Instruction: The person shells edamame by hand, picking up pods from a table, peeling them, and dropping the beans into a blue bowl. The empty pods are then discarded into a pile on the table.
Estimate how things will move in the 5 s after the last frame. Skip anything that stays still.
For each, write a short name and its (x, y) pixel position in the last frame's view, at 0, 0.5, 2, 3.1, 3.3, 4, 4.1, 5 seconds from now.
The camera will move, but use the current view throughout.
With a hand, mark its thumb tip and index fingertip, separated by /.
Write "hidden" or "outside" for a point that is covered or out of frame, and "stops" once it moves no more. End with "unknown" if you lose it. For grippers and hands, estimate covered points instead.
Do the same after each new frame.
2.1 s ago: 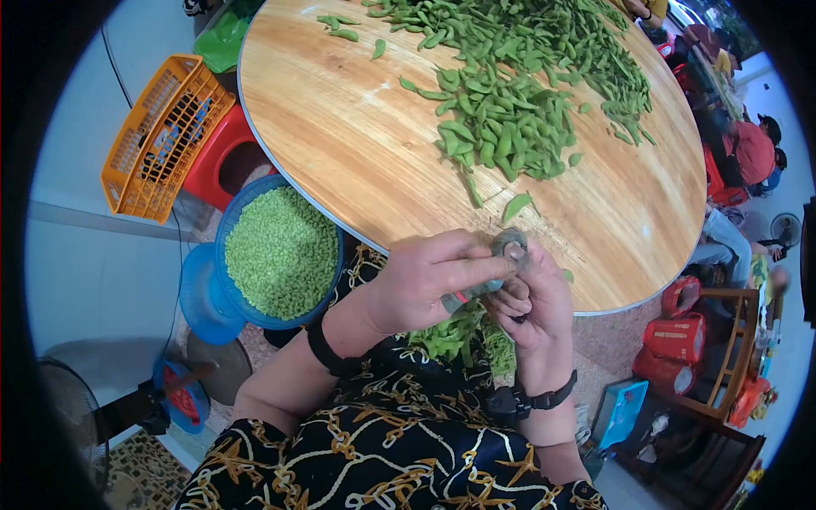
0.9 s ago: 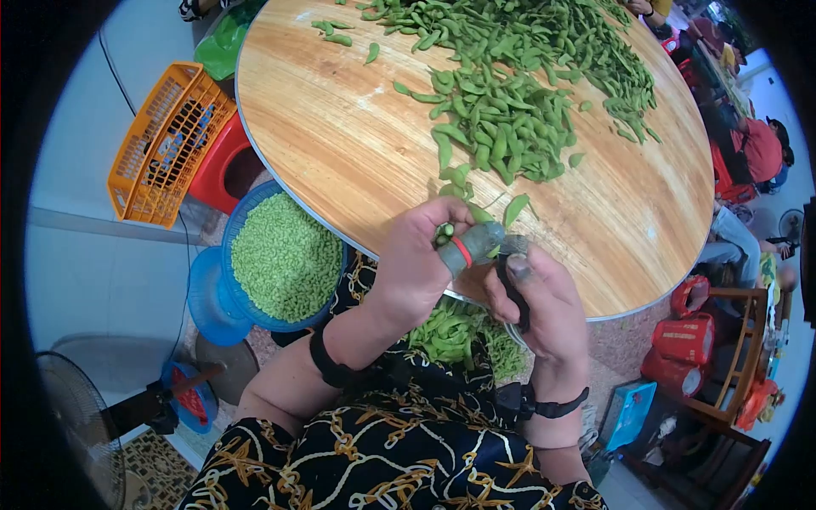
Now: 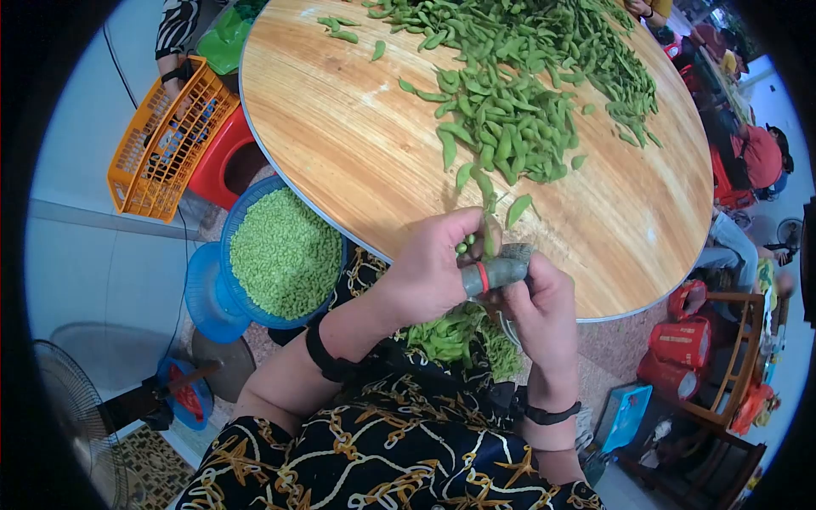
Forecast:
small black shelling blade: (530, 272) (542, 255) hidden (498, 293) (506, 286) (533, 260) (536, 259) (519, 272)
green edamame pod: (485, 186) (485, 186) (505, 258) hidden hidden hidden hidden hidden
green edamame pod: hidden hidden (481, 160) (482, 214) (487, 221) (530, 228) (536, 225) (532, 242)
left hand: (506, 278)/(499, 255) (494, 260)/(493, 225) (475, 247)/(488, 234) (486, 256)/(478, 248) (491, 276)/(486, 260) (490, 274)/(495, 228) (489, 275)/(501, 235) (477, 261)/(482, 240)
right hand: (501, 269)/(492, 272) (523, 247)/(514, 245) (504, 258)/(490, 257) (502, 267)/(487, 284) (504, 265)/(484, 281) (501, 251)/(500, 250) (507, 250)/(507, 256) (528, 264)/(519, 265)

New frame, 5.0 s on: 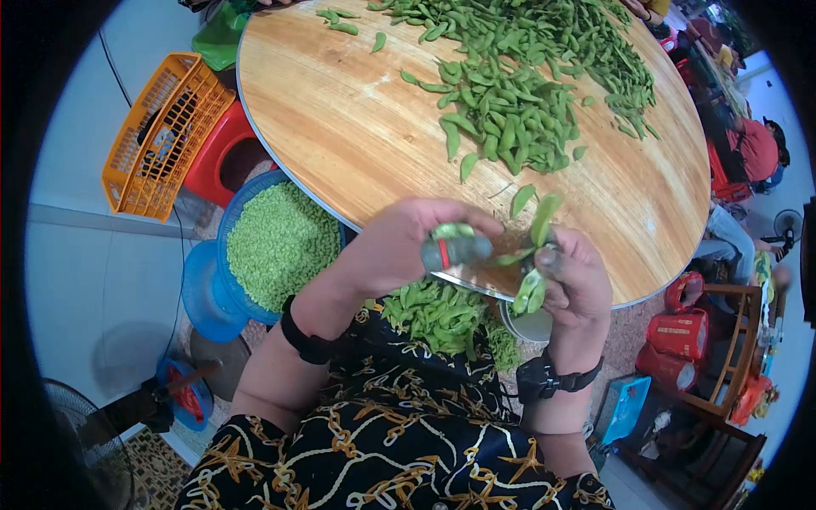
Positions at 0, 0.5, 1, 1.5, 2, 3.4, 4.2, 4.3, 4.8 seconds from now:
small black shelling blade: (527, 260) (518, 268) hidden hidden hidden (590, 263) (560, 243) (556, 240) (537, 228)
green edamame pod: hidden (485, 206) (498, 233) (493, 255) (524, 233) hidden hidden hidden hidden
green edamame pod: (522, 199) (522, 199) (522, 199) (522, 199) (522, 199) (561, 218) (533, 208) (534, 215) (493, 216)
left hand: (486, 250)/(490, 229) (482, 233)/(479, 219) (473, 232)/(484, 215) (495, 245)/(492, 227) (499, 250)/(504, 226) (580, 208)/(574, 204) (569, 232)/(562, 219) (556, 227)/(553, 208) (499, 225)/(511, 166)
right hand: (537, 252)/(528, 253) (492, 264)/(491, 263) (547, 255)/(536, 238) (514, 261)/(502, 280) (519, 269)/(508, 279) (592, 232)/(569, 242) (562, 231)/(551, 235) (563, 229)/(551, 236) (514, 218)/(520, 212)

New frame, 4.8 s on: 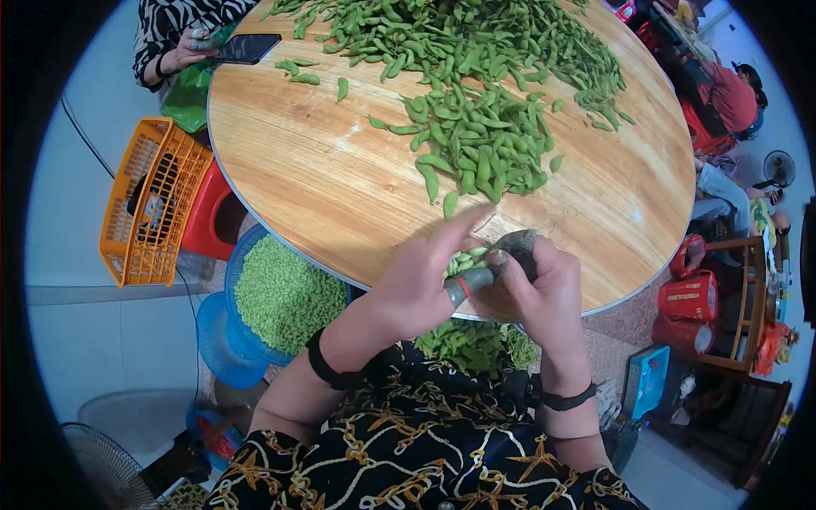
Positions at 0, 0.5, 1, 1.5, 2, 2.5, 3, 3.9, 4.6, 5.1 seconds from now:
small black shelling blade: (522, 261) (492, 247) (492, 240) (453, 254) (474, 294) (479, 270) (484, 279) (494, 296) (514, 307) (518, 294)
green edamame pod: (479, 252) (464, 275) hidden hidden hidden hidden hidden hidden hidden hidden
green edamame pod: (450, 204) (450, 204) (450, 202) (427, 256) (443, 263) (438, 253) (446, 288) hidden hidden hidden
long green edamame pod: (430, 182) (430, 182) (430, 182) (430, 182) (430, 182) (430, 182) (436, 201) (448, 239) (476, 259) (481, 255)
left hand: (485, 265)/(488, 208) (448, 261)/(452, 250) (254, 217)/(253, 202) (339, 255)/(346, 231) (429, 254)/(429, 244) (448, 274)/(455, 252) (434, 293)/(454, 270) (447, 251)/(438, 238) (478, 259)/(485, 256) (477, 228)/(489, 233)
right hand: (498, 256)/(503, 248) (475, 239)/(466, 246) (475, 244)/(472, 225) (423, 262)/(421, 254) (466, 268)/(459, 296) (455, 271)/(452, 291) (451, 199)/(449, 188) (490, 261)/(473, 285) (504, 279)/(491, 295) (507, 259)/(491, 277)

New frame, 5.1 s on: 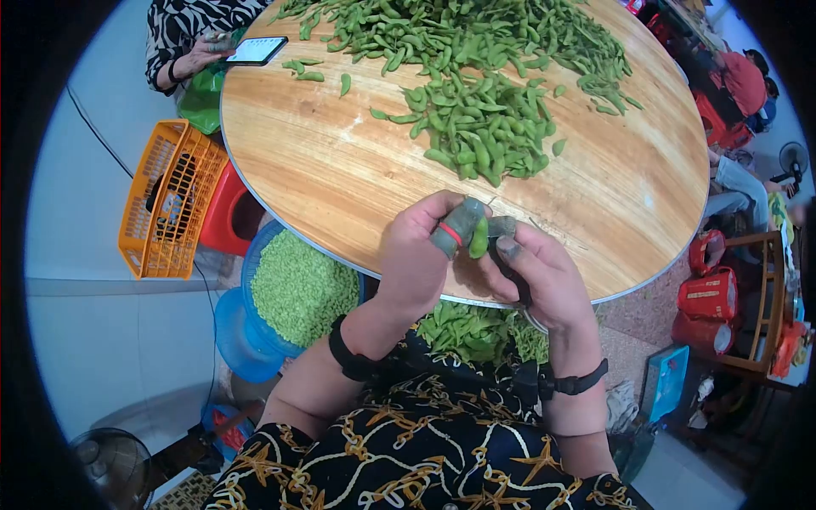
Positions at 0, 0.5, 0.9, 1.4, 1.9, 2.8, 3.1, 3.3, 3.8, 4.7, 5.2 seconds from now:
small black shelling blade: (513, 273) (505, 274) (506, 278) (541, 282) (578, 285) (537, 285) (524, 285) (512, 286) (526, 265) (545, 231) (531, 290)
long green edamame pod: (479, 237) (485, 256) (476, 243) (496, 252) hidden hidden hidden hidden hidden hidden hidden
green edamame pod: hidden hidden hidden hidden hidden (523, 236) (490, 256) (482, 265) hidden hidden hidden
curved green edamame pod: hidden hidden hidden hidden hidden hidden (510, 208) (510, 208) (510, 208) (506, 219) (496, 234)
left hand: (468, 205)/(481, 210) (462, 220)/(482, 230) (464, 222)/(465, 225) (485, 230)/(502, 226) (495, 221)/(489, 210) (493, 227)/(500, 223) (481, 239)/(477, 225) (485, 247)/(478, 239) (499, 262)/(495, 244) (503, 245)/(501, 216) (486, 251)/(487, 234)
right hand: (500, 236)/(484, 255) (502, 241)/(477, 252) (503, 241)/(477, 260) (517, 240)/(489, 246) (560, 302)/(548, 293) (532, 232)/(526, 239) (513, 252)/(502, 274) (504, 256)/(493, 275) (509, 254)/(505, 264) (524, 225)/(523, 229) (526, 257)/(512, 286)

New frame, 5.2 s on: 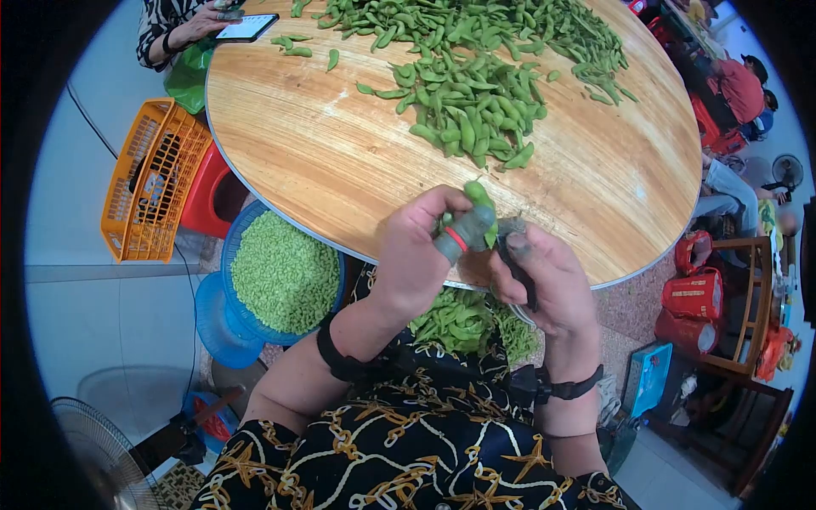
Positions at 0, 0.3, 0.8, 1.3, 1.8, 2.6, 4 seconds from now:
small black shelling blade: (519, 272) (512, 273) (526, 253) (538, 234) (543, 227) (528, 231) hidden
curved green edamame pod: (483, 210) (490, 224) (489, 219) (503, 214) (517, 208) (502, 194) (495, 272)
left hand: (471, 230)/(473, 211) (470, 222)/(478, 224) (499, 241)/(490, 223) (497, 233)/(502, 198) (499, 221)/(515, 199) (488, 206)/(503, 190) (471, 242)/(482, 238)
right hand: (515, 237)/(499, 267) (506, 239)/(493, 256) (513, 248)/(513, 256) (510, 231)/(516, 217) (514, 217)/(521, 205) (511, 210)/(516, 193) (495, 263)/(495, 270)

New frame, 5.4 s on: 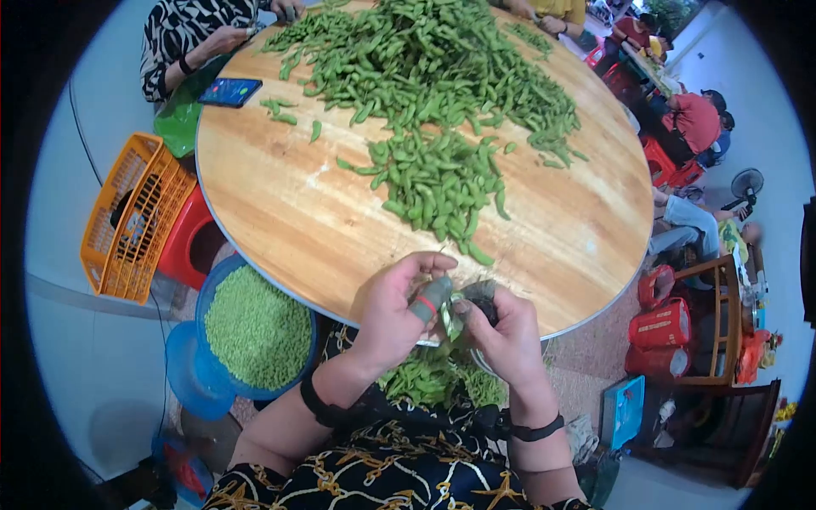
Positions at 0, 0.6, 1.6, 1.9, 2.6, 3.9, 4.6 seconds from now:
small black shelling blade: (483, 310) (490, 306) (469, 283) (481, 275) (501, 261) hidden (505, 297)
green edamame pod: (449, 319) (374, 288) (422, 291) hidden hidden hidden hidden
green edamame pod: hidden hidden hidden hidden (473, 247) (464, 271) (472, 325)
left hand: (443, 289)/(448, 265) (369, 254)/(373, 234) (410, 269)/(425, 276) (390, 278)/(408, 274) (276, 269)/(272, 249) (463, 280)/(460, 269) (417, 275)/(430, 265)
right hand: (459, 308)/(463, 307) (464, 307)/(468, 301) (445, 279)/(452, 269) (430, 288)/(435, 269) (478, 258)/(486, 248) (484, 284)/(475, 290) (478, 301)/(476, 299)

